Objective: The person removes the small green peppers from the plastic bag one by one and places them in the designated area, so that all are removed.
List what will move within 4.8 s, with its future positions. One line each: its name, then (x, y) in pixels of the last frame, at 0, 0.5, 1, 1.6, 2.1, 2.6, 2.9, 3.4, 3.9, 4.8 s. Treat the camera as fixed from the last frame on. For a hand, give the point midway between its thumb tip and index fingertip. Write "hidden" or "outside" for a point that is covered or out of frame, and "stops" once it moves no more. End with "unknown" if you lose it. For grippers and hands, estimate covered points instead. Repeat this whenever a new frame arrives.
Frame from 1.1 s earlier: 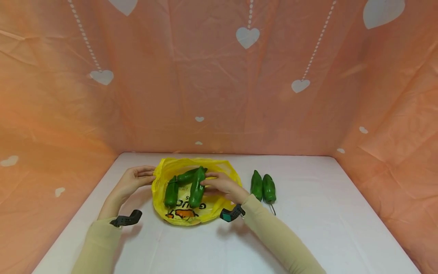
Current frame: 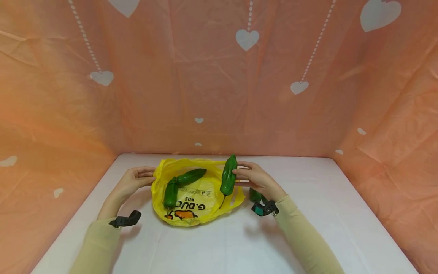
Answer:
small green pepper: (229, 176) (251, 174) (267, 176) (282, 182) (284, 187) (283, 189) (282, 189) stops
right hand: (230, 168) (253, 167) (271, 169) (284, 177) (284, 182) (281, 185) (280, 185) (279, 186) (281, 184) (272, 164)

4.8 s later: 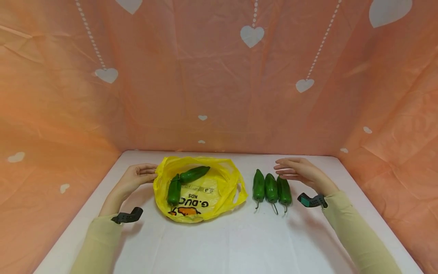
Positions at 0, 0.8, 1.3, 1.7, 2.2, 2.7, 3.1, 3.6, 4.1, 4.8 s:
small green pepper: (194, 174) (194, 174) (194, 174) (194, 174) (194, 174) (194, 174) (194, 174) (191, 174) (191, 177) (191, 186)
right hand: (275, 163) (230, 169) (214, 171) (211, 169) (208, 166) (207, 164) (206, 162) (206, 160) (203, 160) (194, 170)

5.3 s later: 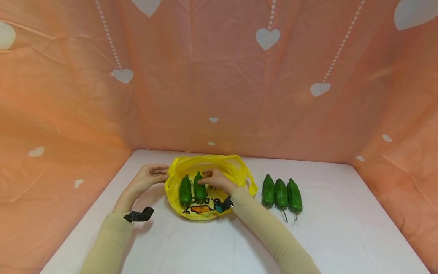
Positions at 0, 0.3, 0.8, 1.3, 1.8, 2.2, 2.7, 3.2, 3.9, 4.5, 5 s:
small green pepper: (200, 187) (200, 188) (200, 189) (204, 187) (215, 187) (234, 186) (263, 183) (288, 185) (308, 192) (309, 196) (309, 197)
right hand: (197, 177) (195, 180) (195, 181) (199, 180) (210, 179) (228, 177) (257, 174) (284, 176) (305, 184) (304, 188) (305, 189)

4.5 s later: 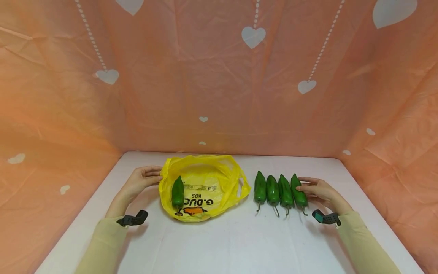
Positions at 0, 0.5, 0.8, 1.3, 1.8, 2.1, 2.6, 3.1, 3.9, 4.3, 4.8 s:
right hand: (295, 184) (295, 185) (295, 185) (294, 185) (297, 181) (301, 175) (286, 164) (251, 164) (208, 172) (197, 177) (189, 180)

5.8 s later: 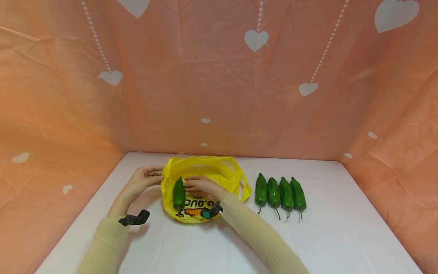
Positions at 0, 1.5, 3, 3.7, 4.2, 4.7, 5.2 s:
small green pepper: (179, 193) (176, 199) (184, 195) (199, 192) (217, 186) (241, 179) (267, 175)
right hand: (181, 182) (173, 191) (180, 186) (194, 182) (212, 175) (236, 168) (264, 164)

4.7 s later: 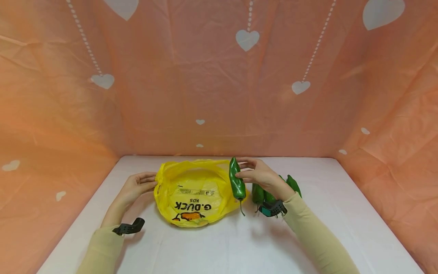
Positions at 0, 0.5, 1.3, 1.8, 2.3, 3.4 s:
small green pepper: (237, 180) (263, 174) (294, 183) (306, 187) (311, 192) (308, 194)
right hand: (232, 168) (260, 164) (292, 172) (304, 177) (308, 183) (303, 186)

